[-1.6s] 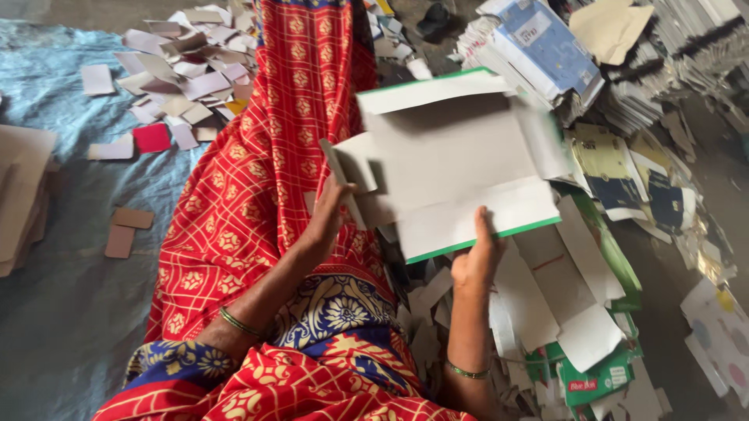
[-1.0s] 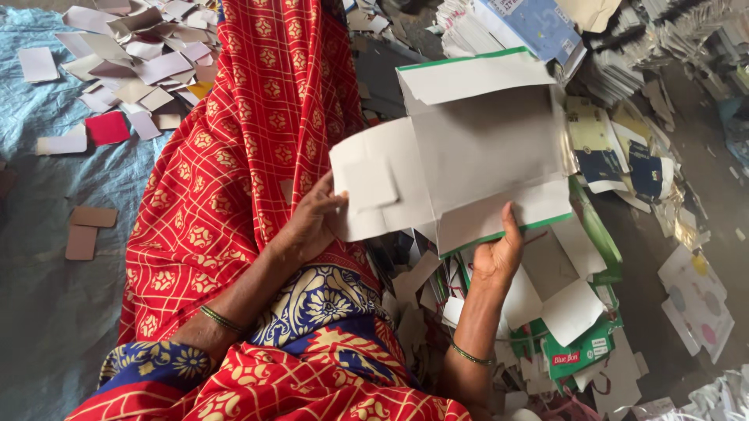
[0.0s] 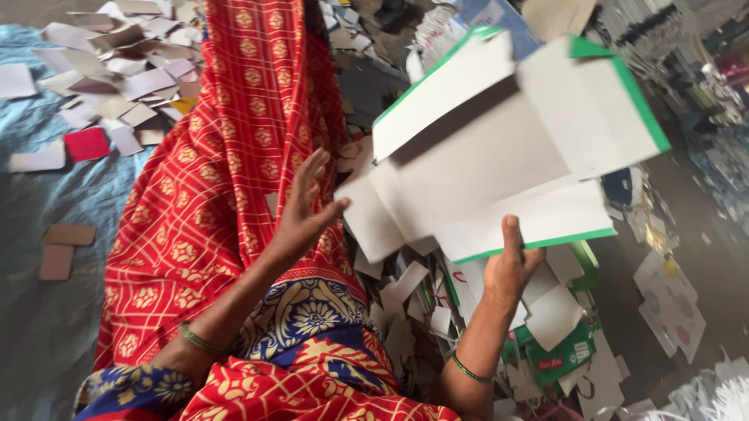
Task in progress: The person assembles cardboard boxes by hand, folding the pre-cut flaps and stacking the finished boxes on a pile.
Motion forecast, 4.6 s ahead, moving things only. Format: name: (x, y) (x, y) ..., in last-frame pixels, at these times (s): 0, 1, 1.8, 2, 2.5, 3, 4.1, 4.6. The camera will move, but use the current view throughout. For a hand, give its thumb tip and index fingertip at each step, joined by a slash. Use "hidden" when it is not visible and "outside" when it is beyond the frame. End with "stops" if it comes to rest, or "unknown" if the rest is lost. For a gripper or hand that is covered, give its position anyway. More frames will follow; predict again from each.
green Blue Bon carton with white interior: (486, 158) (431, 185) (437, 175) (429, 180) (458, 155) (417, 211) (411, 198) (410, 135)
left hand: (348, 204)/(316, 152) (373, 192)/(332, 129) (285, 149)/(292, 161) (285, 152)/(292, 161) (289, 153)/(257, 113) (391, 206)/(359, 111) (261, 139)/(289, 137) (311, 180)/(261, 134)
right hand: (511, 217)/(525, 204) (470, 237)/(479, 230) (492, 200)/(507, 188) (488, 204)/(500, 191) (543, 176)/(574, 164) (495, 211)/(502, 190) (502, 143)/(516, 120) (506, 126)/(508, 121)

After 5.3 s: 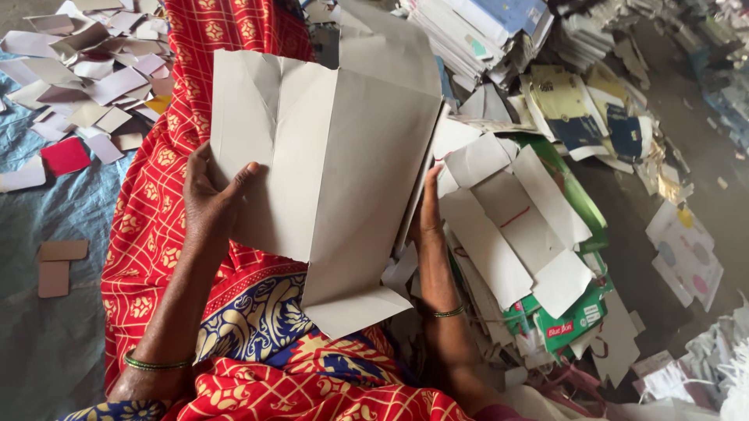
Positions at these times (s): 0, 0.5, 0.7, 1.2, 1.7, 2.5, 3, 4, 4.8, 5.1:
green Blue Bon carton with white interior: (369, 175) (336, 168) (318, 175) (310, 174) (366, 140) (356, 71) (433, 155) (387, 63) (289, 154) (299, 147)
left hand: (257, 168)/(224, 142) (195, 154)/(186, 145) (170, 157)/(166, 154) (157, 159)/(151, 158) (276, 198)/(259, 156) (252, 93)/(242, 76) (311, 146)/(297, 118) (155, 188)/(45, 126) (164, 181)/(170, 168) (164, 177)/(181, 176)
right hand: (442, 168)/(408, 156) (445, 181)/(439, 174) (445, 188)/(442, 187) (432, 179)/(436, 188) (471, 175)/(470, 166) (469, 151)/(447, 160) outside/(676, 121) outside (397, 59)/(402, 23) (420, 48)/(420, 27)

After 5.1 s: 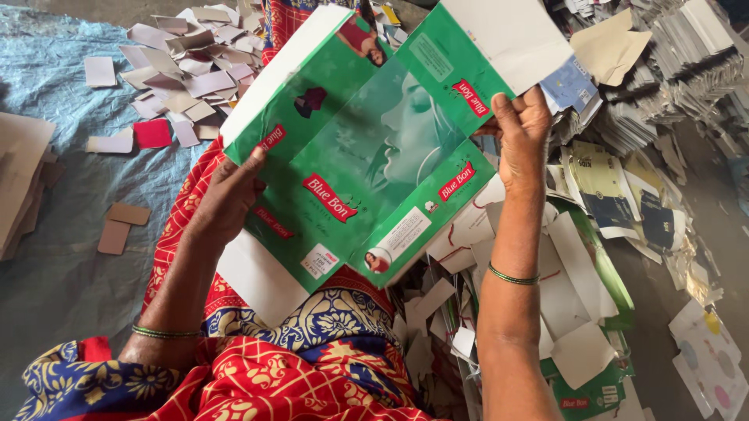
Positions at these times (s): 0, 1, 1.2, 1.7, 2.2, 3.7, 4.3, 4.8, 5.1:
green Blue Bon carton with white interior: (374, 152) (375, 132) (369, 128) (362, 122) (320, 91) (334, 43) outside (422, 98) (433, 133)
left hand: (259, 151)/(268, 156) (221, 124)/(230, 110) (226, 123)/(230, 110) (214, 114)/(218, 102) (190, 115)/(183, 104) (177, 136)/(180, 128) (263, 139)/(261, 128) (351, 216)/(358, 205) (264, 184)/(320, 168)
right hand: (498, 93)/(500, 78) (501, 65)/(500, 58) (510, 60)/(509, 55) (519, 105)/(508, 89) (486, 172)/(440, 154) (470, 122)/(474, 116) (505, 160)/(517, 147) (447, 190)/(434, 176) (482, 194)/(484, 183)

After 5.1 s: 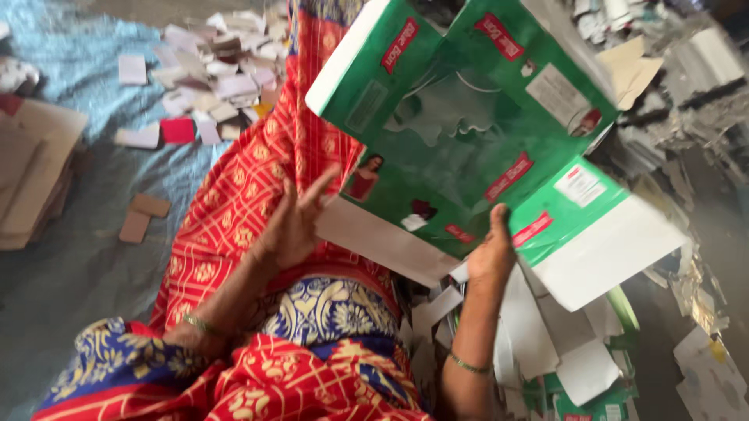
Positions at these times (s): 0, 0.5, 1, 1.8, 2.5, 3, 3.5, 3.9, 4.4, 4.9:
green Blue Bon carton with white interior: (456, 140) (423, 175) (433, 173) (403, 143) (216, 44) outside outside outside outside outside
left hand: (284, 182)/(340, 168) (304, 172)/(337, 183) (300, 172)/(311, 172) (262, 154)/(274, 149) (52, 152)/(58, 116) (214, 191)/(203, 177) (58, 176)/(60, 169) outside outside outside
right hand: (501, 207)/(504, 196) (486, 226)/(501, 212) (506, 229)/(528, 215) (487, 194)/(508, 178) (351, 90)/(362, 71) (236, 51)/(233, 33) (164, 54)/(168, 51) outside (106, 167)/(94, 159) (173, 187)/(156, 179)

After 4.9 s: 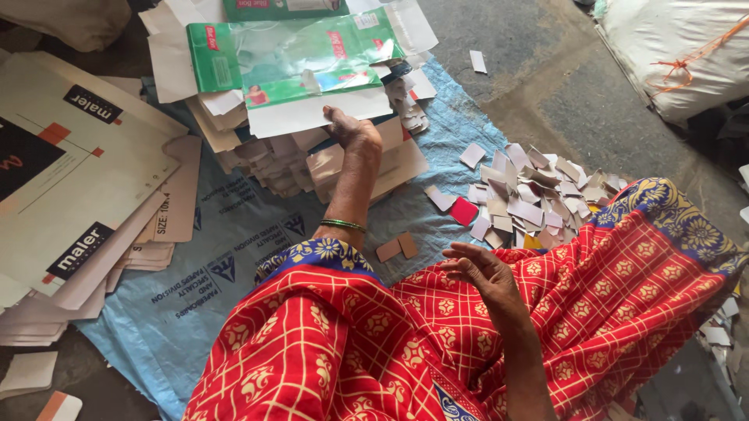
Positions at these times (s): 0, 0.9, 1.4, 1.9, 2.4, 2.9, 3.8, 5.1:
green Blue Bon carton with white interior: (298, 49) (282, 48) (287, 44) (298, 57) hidden hidden hidden hidden
left hand: (309, 86)/(313, 81) (322, 85)/(330, 87) (343, 84)/(350, 93) (473, 157)/(481, 161) (502, 318)/(515, 320) (508, 283)/(516, 285) (513, 295)/(527, 295) outside/(631, 361)
right hand: (462, 263)/(452, 247) (458, 290)/(447, 274) (465, 318)/(455, 302) (502, 350)/(491, 334) (604, 395)/(592, 387) outside outside outside

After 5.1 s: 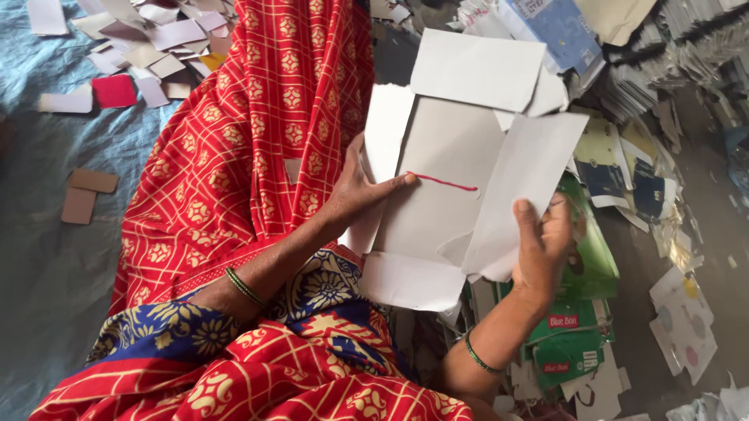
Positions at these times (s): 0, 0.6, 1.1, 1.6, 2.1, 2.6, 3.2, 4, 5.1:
white carton with a red line inside: (447, 184) (451, 188) (455, 166) (448, 111) (415, 159) (389, 115) (381, 63) outside (394, 39)
left hand: (410, 180)/(360, 131) (326, 151)/(333, 136) (312, 130)/(319, 114) (365, 124)/(335, 49) (340, 161)/(331, 55) (257, 60)/(244, 55) (324, 85)/(277, 33) (387, 214)/(394, 160) (266, 74)/(250, 53)
right hand: (520, 201)/(534, 193) (502, 213)/(510, 196) (504, 192)/(510, 178) (514, 147)/(529, 137) (477, 177)/(476, 168) (512, 142)/(516, 129) (491, 82)/(497, 77) (591, 57)/(603, 46) (445, 115)/(446, 97)

